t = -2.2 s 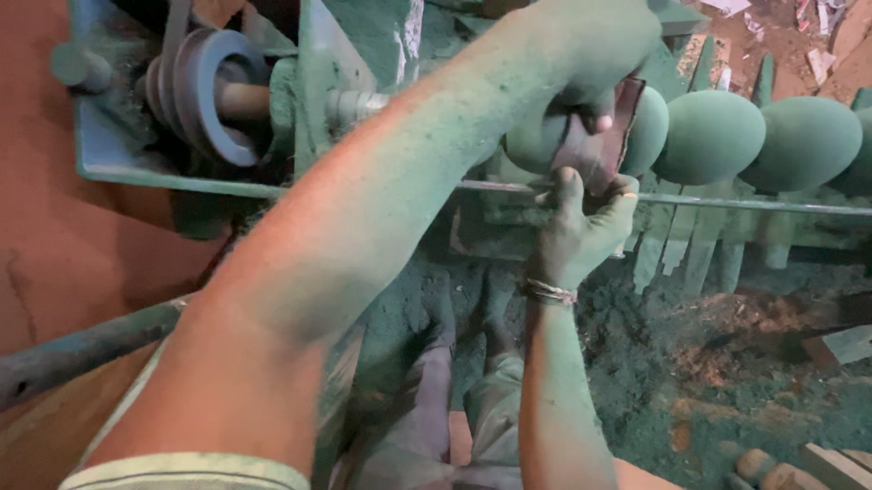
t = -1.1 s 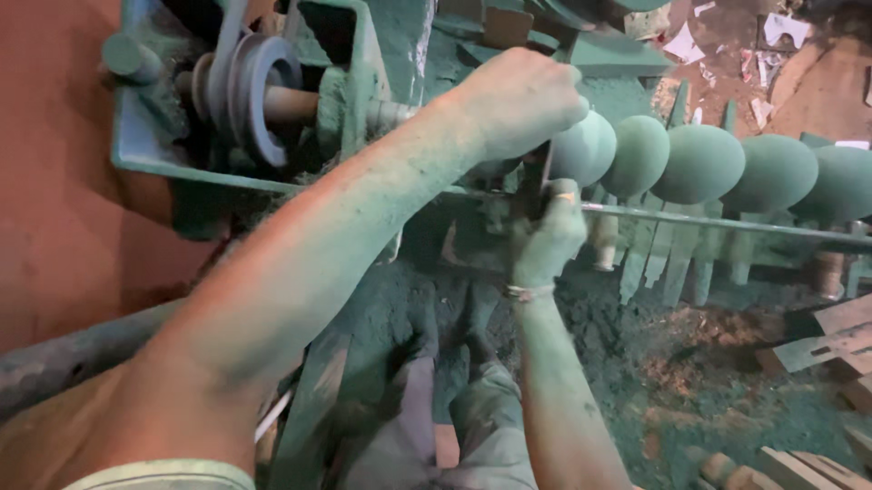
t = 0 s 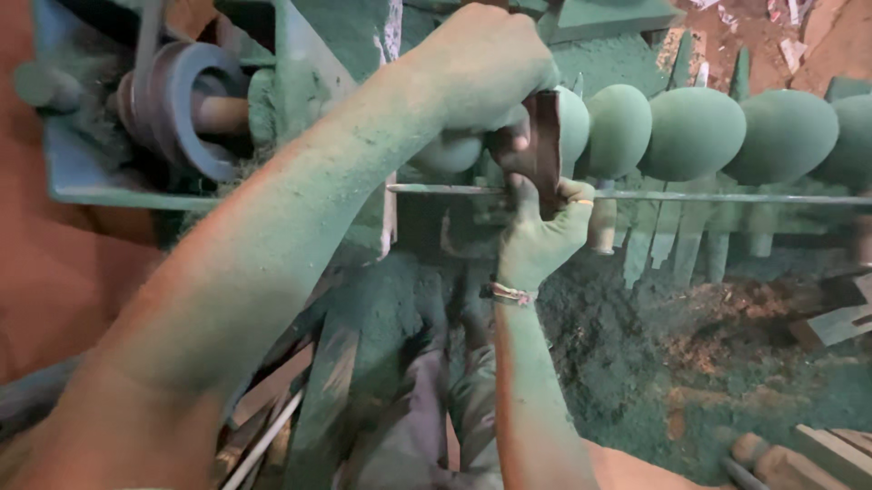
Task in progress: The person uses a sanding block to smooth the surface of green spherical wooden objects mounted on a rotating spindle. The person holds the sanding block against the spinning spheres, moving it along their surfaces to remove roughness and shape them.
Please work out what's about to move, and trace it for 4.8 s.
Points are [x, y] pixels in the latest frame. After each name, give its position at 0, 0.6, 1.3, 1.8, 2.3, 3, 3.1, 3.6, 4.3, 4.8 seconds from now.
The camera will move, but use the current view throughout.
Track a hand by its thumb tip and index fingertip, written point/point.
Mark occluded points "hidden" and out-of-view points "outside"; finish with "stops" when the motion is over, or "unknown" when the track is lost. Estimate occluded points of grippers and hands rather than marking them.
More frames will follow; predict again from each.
folded reddish-brown sandpaper: [533, 150] [559, 142] [512, 148] [521, 147] [589, 151] [541, 155] [542, 164] [526, 149] [531, 149] [536, 152]
left hand: [512, 118]/[529, 93] [537, 133]/[561, 95] [499, 120]/[502, 98] [503, 136]/[508, 97] [569, 135]/[582, 98] [536, 133]/[545, 116] [521, 165]/[544, 125] [478, 208]/[532, 115] [494, 184]/[530, 108] [501, 167]/[543, 98]
right hand: [520, 175]/[548, 184] [536, 176]/[564, 182] [498, 178]/[516, 187] [510, 170]/[529, 185] [559, 178]/[579, 188] [534, 168]/[544, 161] [535, 170]/[545, 161] [532, 189]/[532, 161] [528, 170]/[537, 165] [534, 176]/[539, 162]

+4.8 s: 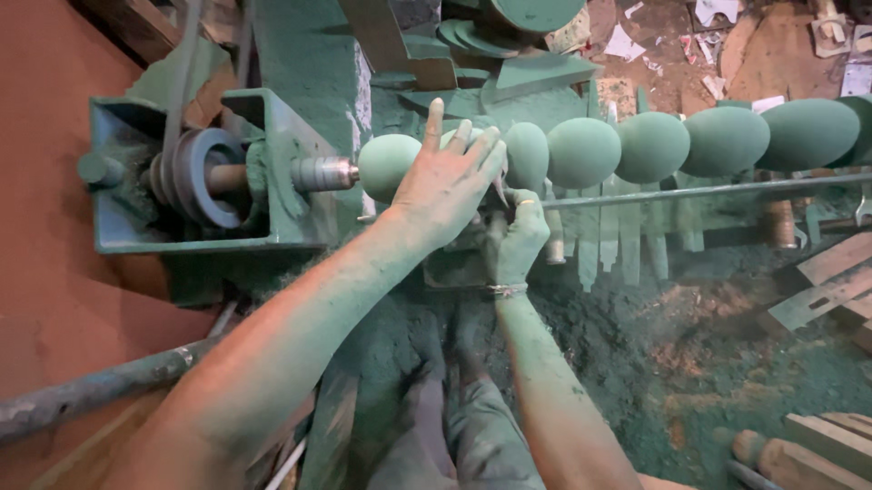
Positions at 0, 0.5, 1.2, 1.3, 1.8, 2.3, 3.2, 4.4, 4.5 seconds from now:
folded reddish-brown sandpaper: [499, 185] [487, 184] [493, 178] [498, 175] [502, 176] [491, 175] [469, 188] [500, 179] [501, 178]
left hand: [471, 200]/[498, 142] [457, 234]/[483, 152] [462, 218]/[482, 150] [465, 211]/[484, 147] [474, 184]/[490, 145] [460, 218]/[479, 146] [438, 245]/[455, 159] [476, 182]/[496, 138] [480, 173]/[496, 137]
right hand: [501, 206]/[503, 194] [499, 216]/[496, 196] [506, 211]/[505, 191] [504, 207]/[508, 190] [502, 197]/[508, 185] [495, 201]/[501, 188] [488, 220]/[484, 201] [501, 203]/[505, 185] [502, 200]/[506, 185]

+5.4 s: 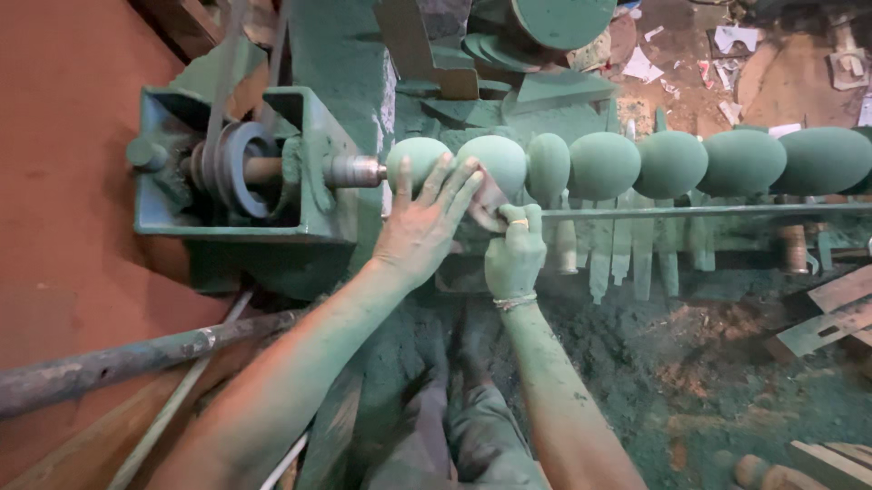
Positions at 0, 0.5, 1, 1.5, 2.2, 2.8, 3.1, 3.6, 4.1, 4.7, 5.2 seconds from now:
folded reddish-brown sandpaper: [488, 201] [517, 190] [487, 205] [514, 196] [463, 348] [557, 334] [573, 275] [552, 141] [487, 194] [502, 189] [579, 175]
left hand: [456, 241]/[477, 170] [492, 193]/[519, 151] [453, 248]/[477, 173] [492, 193]/[511, 152] [451, 190]/[430, 141] [495, 213]/[491, 148] [487, 173]/[489, 119] [520, 154]/[534, 90] [485, 156]/[491, 153] [490, 155]/[495, 153] [579, 100]/[591, 94]
right hand: [505, 233]/[502, 210] [520, 219]/[523, 197] [509, 233]/[505, 210] [514, 217]/[519, 200] [502, 370]/[490, 357] [560, 366]/[566, 353] [574, 298]/[585, 286] [556, 182]/[571, 173] [479, 213]/[494, 206] [494, 209]/[507, 214] [566, 211]/[580, 206]

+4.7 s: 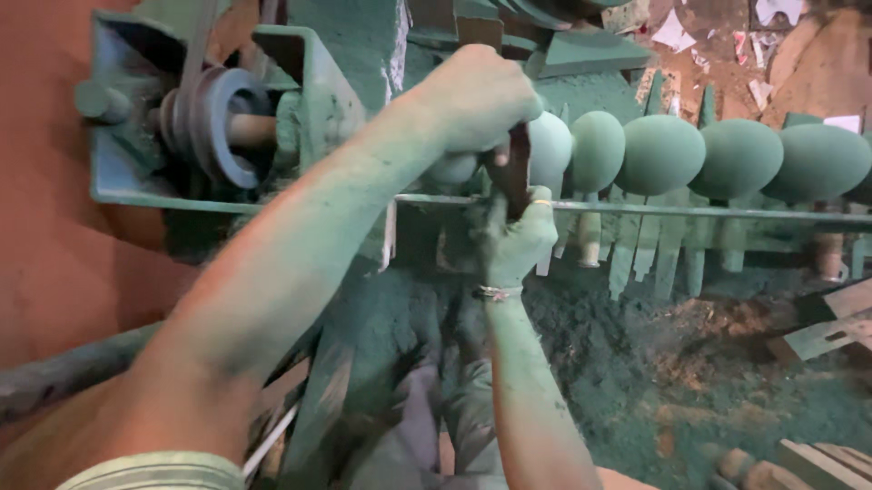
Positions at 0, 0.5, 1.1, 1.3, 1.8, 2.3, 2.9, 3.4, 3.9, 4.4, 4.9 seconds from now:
folded reddish-brown sandpaper: [512, 167] [603, 161] [493, 173] [499, 172] [511, 171] [564, 156] [494, 170] [514, 172] [528, 168] [851, 203] [529, 174]
left hand: [502, 129]/[508, 126] [613, 74]/[628, 67] [490, 129]/[491, 128] [491, 144]/[493, 130] [498, 145]/[506, 128] [584, 93]/[578, 86] [486, 137]/[490, 128] [498, 150]/[512, 128] [516, 160]/[537, 129] [718, 86]/[707, 88] [533, 135]/[535, 134]
right hand: [502, 189]/[516, 195] [583, 199]/[600, 195] [488, 202]/[502, 194] [497, 194]/[511, 196] [502, 192]/[520, 201] [547, 176]/[567, 188] [497, 197]/[503, 195] [510, 193]/[525, 196] [519, 196]/[532, 204] [790, 209]/[854, 211] [534, 197]/[537, 178]

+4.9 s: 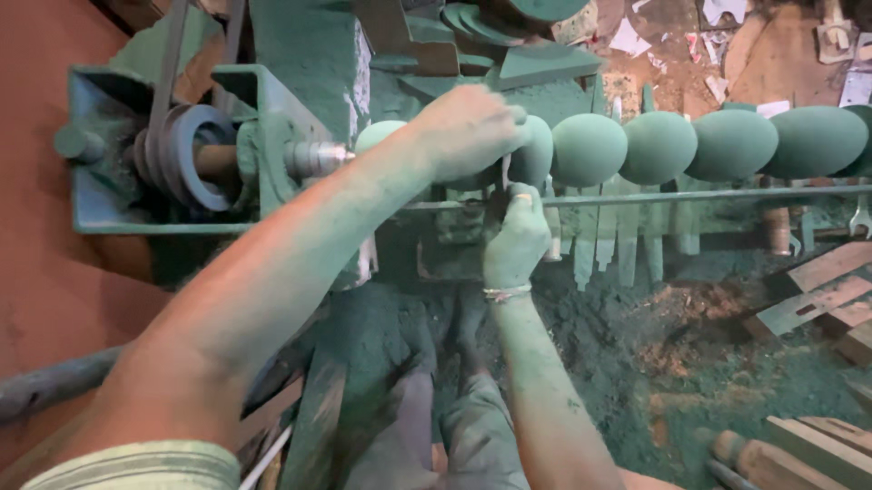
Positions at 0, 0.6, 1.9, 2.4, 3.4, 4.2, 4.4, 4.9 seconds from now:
folded reddish-brown sandpaper: [501, 180] [502, 175] [506, 180] [503, 172] [506, 174] [516, 176] [518, 173] [537, 167]
left hand: [500, 143]/[502, 142] [465, 196]/[503, 144] [482, 177]/[507, 141] [472, 210]/[501, 140] [479, 201]/[509, 135] [505, 154]/[517, 141] [514, 137]/[518, 130] [526, 156]/[535, 129]
right hand: [509, 202]/[510, 183] [502, 200]/[508, 189] [502, 197]/[508, 190] [503, 208]/[509, 185] [502, 203]/[514, 182] [524, 209]/[528, 187] [520, 205]/[527, 192] [526, 191]/[546, 190]

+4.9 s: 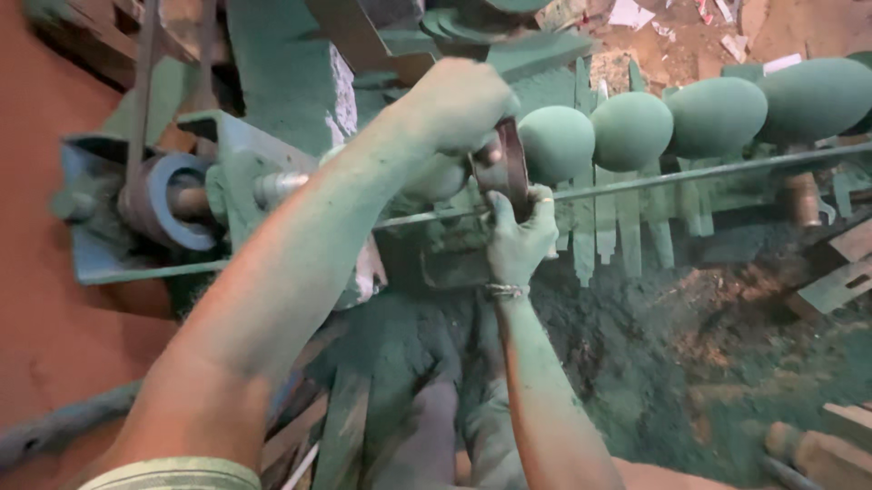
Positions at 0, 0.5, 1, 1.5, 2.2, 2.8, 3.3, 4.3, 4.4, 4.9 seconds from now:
folded reddish-brown sandpaper: [501, 166] [518, 162] [476, 182] [494, 179] [517, 187] [497, 177] [492, 184] [508, 189] [508, 185] [494, 182]
left hand: [487, 157]/[493, 128] [519, 134]/[522, 114] [473, 159]/[483, 149] [477, 152]/[489, 151] [509, 151]/[513, 152] [469, 217]/[496, 148] [459, 243]/[486, 162] [475, 210]/[499, 149] [476, 211]/[499, 147] [466, 236]/[491, 155]
right hand: [494, 191]/[515, 189] [508, 187]/[526, 191] [484, 205]/[490, 195] [497, 198]/[509, 203] [513, 200]/[520, 201] [502, 204]/[504, 195] [509, 216]/[502, 196] [509, 194]/[511, 194] [509, 194]/[510, 194] [510, 214]/[503, 197]

